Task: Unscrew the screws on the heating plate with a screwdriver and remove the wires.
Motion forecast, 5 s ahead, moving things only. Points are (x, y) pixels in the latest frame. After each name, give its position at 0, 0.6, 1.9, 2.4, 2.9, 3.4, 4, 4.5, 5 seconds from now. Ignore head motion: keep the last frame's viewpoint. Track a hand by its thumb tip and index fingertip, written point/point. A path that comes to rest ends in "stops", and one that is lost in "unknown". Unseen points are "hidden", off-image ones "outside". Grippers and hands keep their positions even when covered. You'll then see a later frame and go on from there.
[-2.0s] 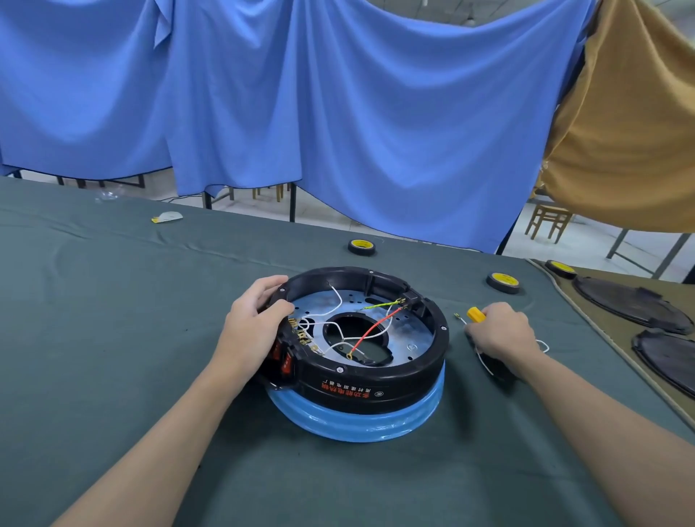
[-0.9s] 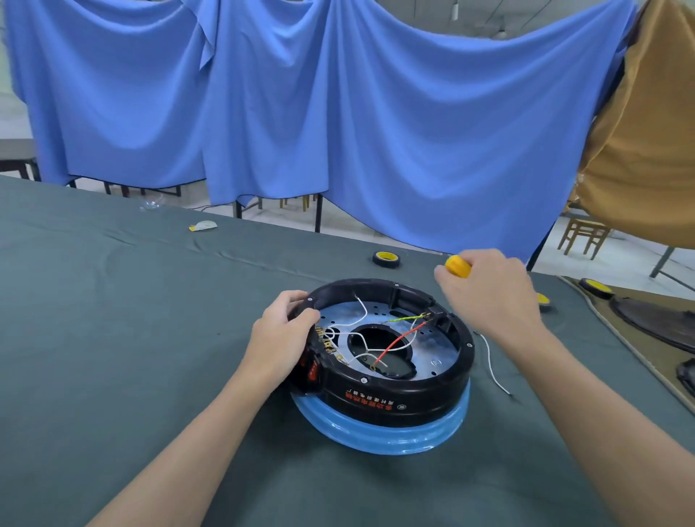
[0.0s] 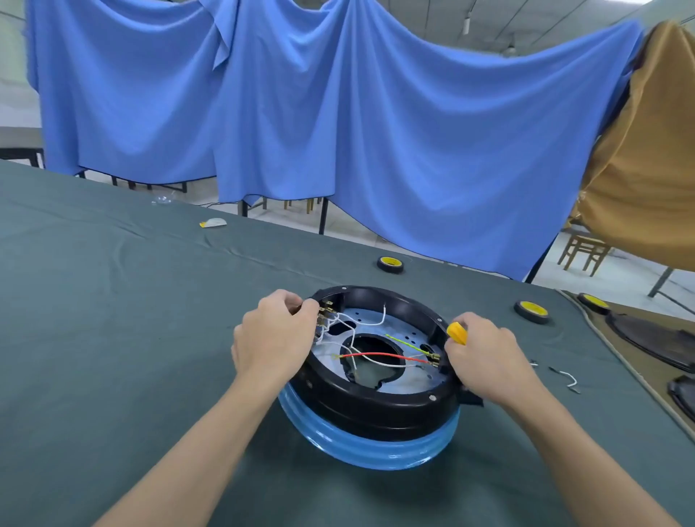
black and blue electric cooker base: (371, 375) (374, 389) (372, 399) (370, 398) (370, 396) (372, 395) (372, 397) (373, 399) (377, 401)
yellow-handled screwdriver: (457, 332) (501, 293) (469, 328) (469, 316) (466, 324) (463, 322) (443, 330) (474, 326) (461, 317)
left hand: (306, 298)/(305, 304) (330, 321)/(334, 296) (329, 303)/(343, 314) (324, 311)/(345, 306) (326, 313)/(351, 311) stops
right hand: (456, 340)/(449, 336) (474, 236)/(446, 270) (466, 327)/(469, 328) (447, 315)/(452, 323) (447, 320)/(449, 333) (444, 321)/(443, 332) (447, 327)/(447, 335) (448, 327)/(447, 335) (443, 320)/(446, 327)

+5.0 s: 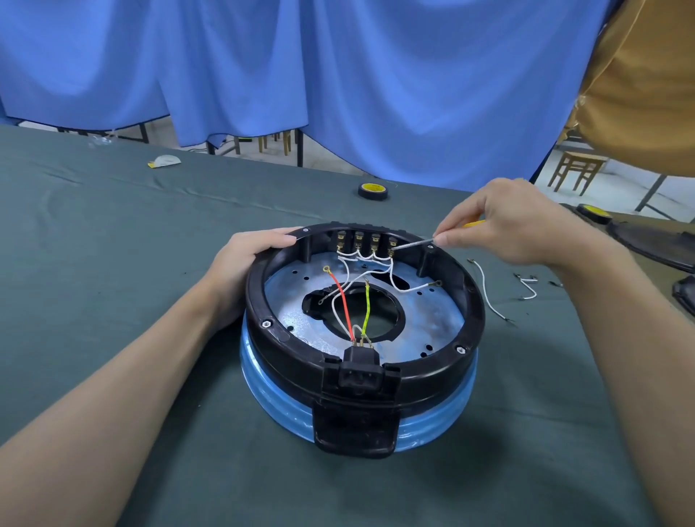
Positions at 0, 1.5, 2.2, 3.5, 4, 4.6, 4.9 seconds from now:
yellow-handled screwdriver: (454, 231) (425, 225) (425, 227) (438, 236) (435, 230) (450, 219) (445, 226)
right hand: (432, 238)/(436, 245) (425, 219)/(430, 222) (427, 220)/(429, 225) (438, 230)/(439, 238) (436, 225)/(440, 232) (437, 228)/(436, 231) (446, 216)/(450, 225)

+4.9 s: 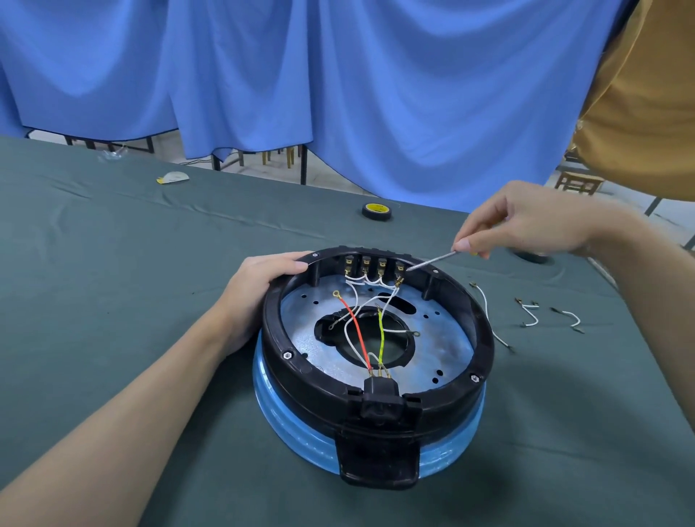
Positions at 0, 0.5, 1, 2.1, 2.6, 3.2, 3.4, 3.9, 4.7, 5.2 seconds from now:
yellow-handled screwdriver: (452, 254) (454, 255) (452, 249) (423, 243) (431, 235) (432, 229) (419, 241) (431, 226) (449, 232) (437, 236)
right hand: (453, 244)/(457, 253) (433, 263)/(456, 258) (421, 256)/(441, 260) (421, 238)/(434, 241) (425, 236)/(430, 237) (415, 238)/(414, 246) (417, 233)/(417, 239) (421, 230)/(422, 238) (431, 245)/(424, 252) (426, 239)/(425, 247)

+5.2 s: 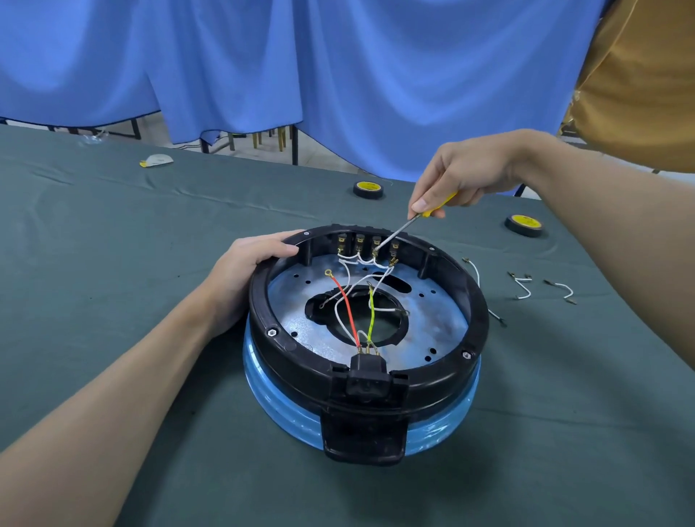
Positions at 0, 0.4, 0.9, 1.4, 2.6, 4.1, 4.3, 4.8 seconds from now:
yellow-handled screwdriver: (427, 212) (439, 210) (414, 208) (418, 204) (419, 204) (423, 205) (422, 206) (419, 198)
right hand: (416, 215)/(415, 224) (423, 216)/(419, 223) (400, 214)/(398, 222) (406, 207)/(406, 212) (409, 207)/(408, 214) (412, 210)/(415, 221) (413, 210)/(412, 218) (403, 208)/(416, 210)

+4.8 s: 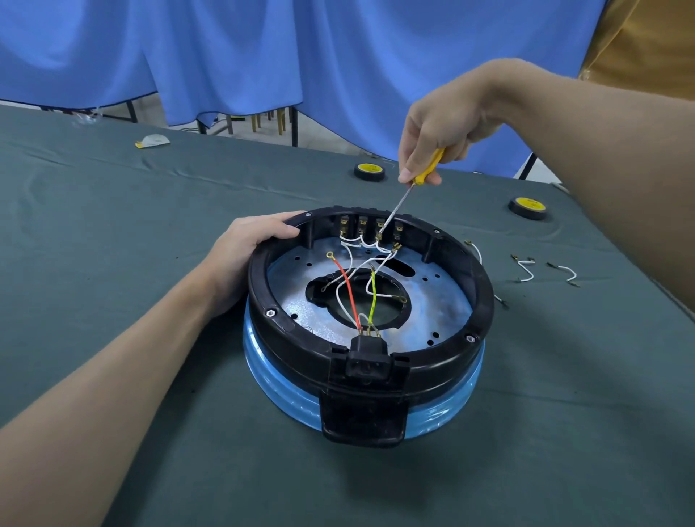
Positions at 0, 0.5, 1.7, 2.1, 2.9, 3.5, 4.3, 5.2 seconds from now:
yellow-handled screwdriver: (421, 176) (416, 177) (416, 168) (415, 163) (427, 157) (424, 176) (404, 168) (420, 193)
right hand: (405, 186)/(418, 189) (418, 156)/(428, 145) (415, 132)/(432, 127) (412, 151)/(422, 140) (418, 137)/(442, 127) (406, 167)/(441, 154) (388, 162)/(413, 142) (415, 174)/(447, 165)

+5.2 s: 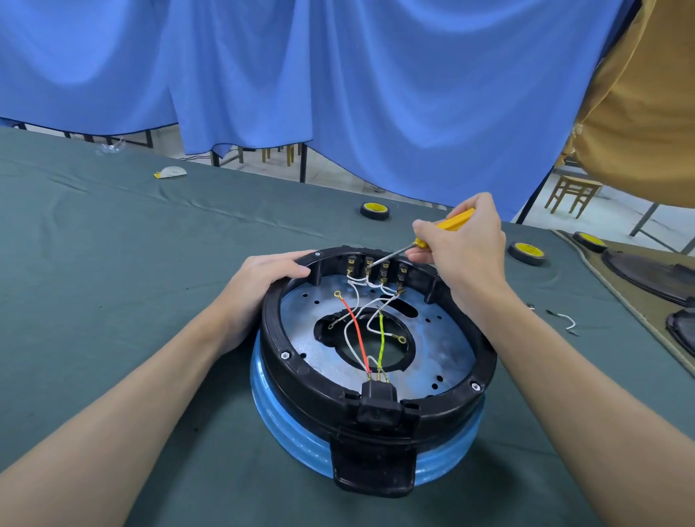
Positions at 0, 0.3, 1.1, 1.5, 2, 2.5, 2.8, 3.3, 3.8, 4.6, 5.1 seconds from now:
right hand: (422, 221)/(452, 215) (421, 230)/(451, 220) (425, 226)/(455, 222) (425, 227)/(449, 212) (430, 228)/(452, 218) (432, 220)/(453, 210) (434, 224)/(453, 217) (438, 219)/(459, 209) (435, 220)/(457, 213) (420, 226)/(441, 215) (430, 223)/(451, 213)

